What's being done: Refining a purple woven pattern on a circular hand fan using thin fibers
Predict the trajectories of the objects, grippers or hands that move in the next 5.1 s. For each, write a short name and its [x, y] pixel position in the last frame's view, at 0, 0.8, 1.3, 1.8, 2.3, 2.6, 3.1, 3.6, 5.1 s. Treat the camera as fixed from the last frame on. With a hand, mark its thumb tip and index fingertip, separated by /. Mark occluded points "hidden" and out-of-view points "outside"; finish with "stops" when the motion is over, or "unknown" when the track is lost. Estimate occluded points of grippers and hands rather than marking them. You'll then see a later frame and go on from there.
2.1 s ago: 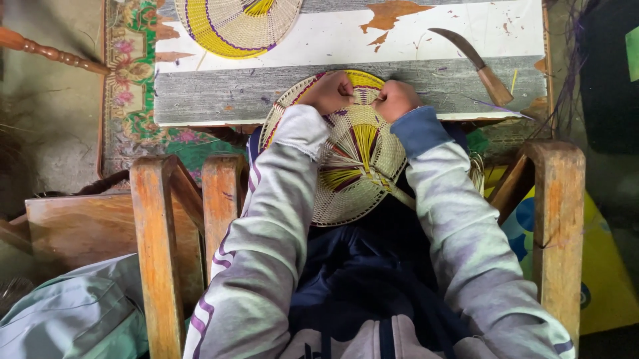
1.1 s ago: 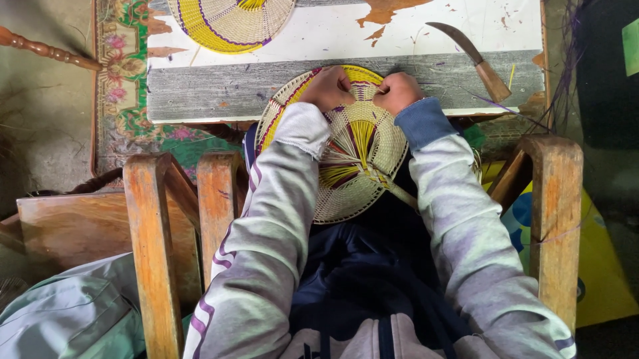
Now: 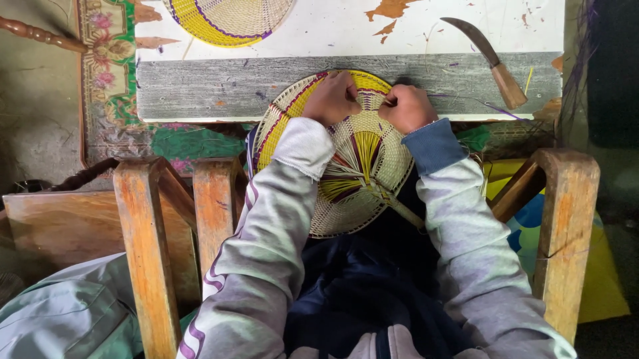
round woven fan with purple lettering: [334, 153] [334, 153] [333, 153] [333, 149] [333, 145] [334, 142] [334, 141] [334, 139] [323, 180]
thin purple fiber strip: [502, 111] [502, 111] [502, 111] [502, 111] [502, 111] [502, 111] [502, 111] [502, 111] [377, 185]
left hand: [362, 110]/[354, 95] [362, 109]/[355, 95] [365, 110]/[354, 95] [364, 106]/[355, 92] [367, 103]/[350, 79] [370, 96]/[346, 64] [375, 93]/[345, 60] [371, 97]/[345, 58] [381, 229]/[382, 200]
right hand: [377, 110]/[383, 102] [377, 110]/[385, 101] [378, 109]/[385, 101] [383, 104]/[384, 101] [381, 97]/[383, 96] [377, 96]/[383, 97] [374, 109]/[379, 110] [384, 99]/[384, 95] [403, 220]/[402, 217]

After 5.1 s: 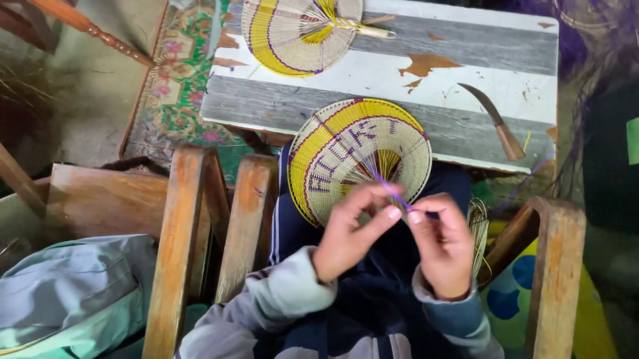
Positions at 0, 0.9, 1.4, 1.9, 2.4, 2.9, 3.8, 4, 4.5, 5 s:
thin purple fiber strip: [391, 192] [355, 199] [329, 180] [296, 171] [360, 205] [354, 201] [335, 192] [336, 188] [357, 213] [357, 237]
thin pale straw needle: hidden hidden [388, 244] [373, 253] hidden hidden [408, 230] [413, 230] [427, 239] [420, 244]
left hand: [397, 213]/[400, 190] [379, 228]/[386, 225] [336, 182]/[343, 189] [295, 157]/[305, 165] [372, 241]/[387, 199] [371, 224]/[391, 224] [343, 197]/[357, 214] [343, 193]/[359, 211] [342, 220]/[329, 221] [362, 236]/[346, 238]
right hand: [414, 213]/[414, 212] [387, 240]/[383, 232] [347, 301]/[340, 301] [340, 329]/[332, 328] [390, 243]/[389, 237] [377, 239]/[366, 228] [351, 266]/[336, 268] [353, 262]/[335, 259] [373, 233]/[364, 218] [362, 247]/[366, 249]

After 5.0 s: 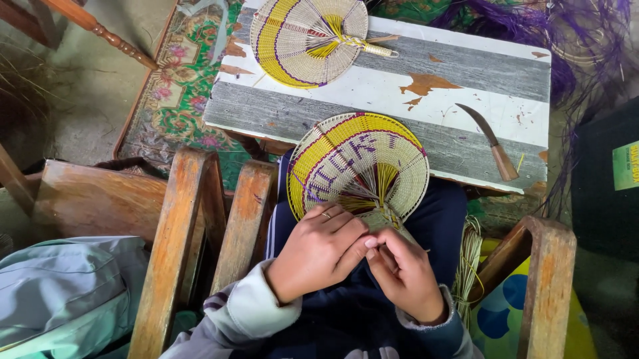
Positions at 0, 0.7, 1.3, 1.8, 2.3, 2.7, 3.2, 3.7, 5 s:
thin purple fiber strip: [367, 239] [327, 253] [397, 242] [391, 257] [415, 264] [358, 176] hidden hidden hidden
thin pale straw needle: [426, 252] [450, 309] [485, 310] [453, 238] [468, 209] [475, 195] [480, 183] [480, 173] [477, 155]
left hand: [374, 238]/[356, 240] [389, 323]/[389, 334] [385, 245]/[368, 271] [390, 264]/[392, 288] [407, 268]/[416, 287] [355, 176]/[361, 180] [374, 183]/[381, 174] [378, 181]/[382, 171] [370, 180]/[383, 172]
right hand: [369, 251]/[373, 254] [398, 315]/[398, 329] [424, 292]/[426, 285] [400, 265]/[398, 254] [497, 209]/[485, 205] [452, 163]/[455, 159] [403, 150]/[401, 145] [406, 146]/[403, 144] [400, 146]/[396, 147]

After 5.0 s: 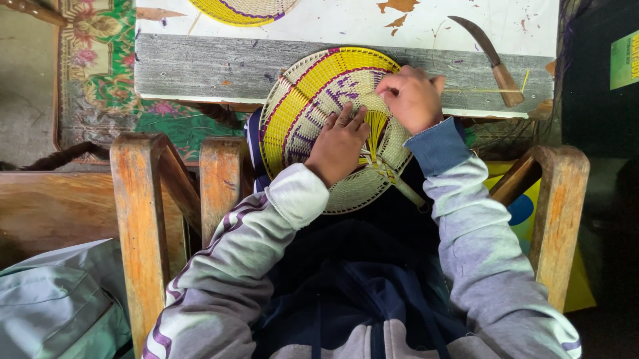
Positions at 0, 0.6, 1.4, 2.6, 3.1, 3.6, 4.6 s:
thin pale straw needle: [474, 91] [476, 81] [478, 78] [469, 70] hidden hidden [474, 91]
left hand: [352, 140]/[366, 127] [353, 140]/[366, 126] [354, 139]/[366, 125] [350, 138]/[366, 124] [352, 122]/[362, 126] [359, 89]/[354, 93] [364, 93]/[355, 83]
right hand: [382, 92]/[377, 95] [382, 92]/[378, 96] [385, 91]/[379, 93] [386, 88]/[386, 87] [383, 89]/[384, 87] [386, 93]/[381, 90] [385, 96]/[390, 85]

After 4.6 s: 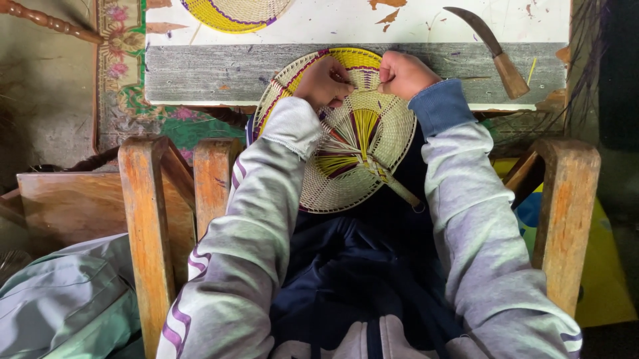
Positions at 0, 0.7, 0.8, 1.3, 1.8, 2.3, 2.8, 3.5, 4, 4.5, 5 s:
thin pale straw needle: [469, 81] [468, 79] [468, 78] [470, 79] [470, 79] [467, 78] [467, 77] [461, 61] [463, 60] [463, 61] [467, 65]
left hand: [354, 88]/[345, 79] [349, 89]/[337, 73] [348, 89]/[337, 72] [349, 89]/[339, 74] [348, 88]/[336, 72] [347, 90]/[338, 75] [344, 85]/[331, 69] stops
right hand: [378, 90]/[382, 80] [378, 89]/[382, 79] [378, 89]/[382, 79] [378, 90]/[382, 80] [378, 89]/[382, 80] [378, 89]/[380, 82] [378, 88]/[379, 81] [372, 79]/[361, 83] [374, 75]/[363, 82] [370, 79]/[361, 85] [373, 82]/[363, 88]

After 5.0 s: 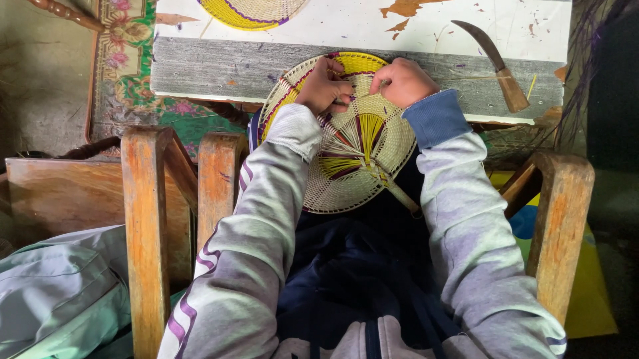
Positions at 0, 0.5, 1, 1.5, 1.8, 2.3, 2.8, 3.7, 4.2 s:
thin pale straw needle: [473, 78] [478, 74] [481, 77] [475, 71] [484, 65] [478, 69] [472, 69] [472, 62] [471, 73]
right hand: [381, 89]/[371, 94] [399, 90]/[382, 94] [389, 85]/[379, 90] [384, 87]/[375, 93] [395, 88]/[381, 93] [395, 87]/[378, 95] [388, 89]/[375, 96] [384, 90]/[371, 96] [389, 94]/[373, 95]

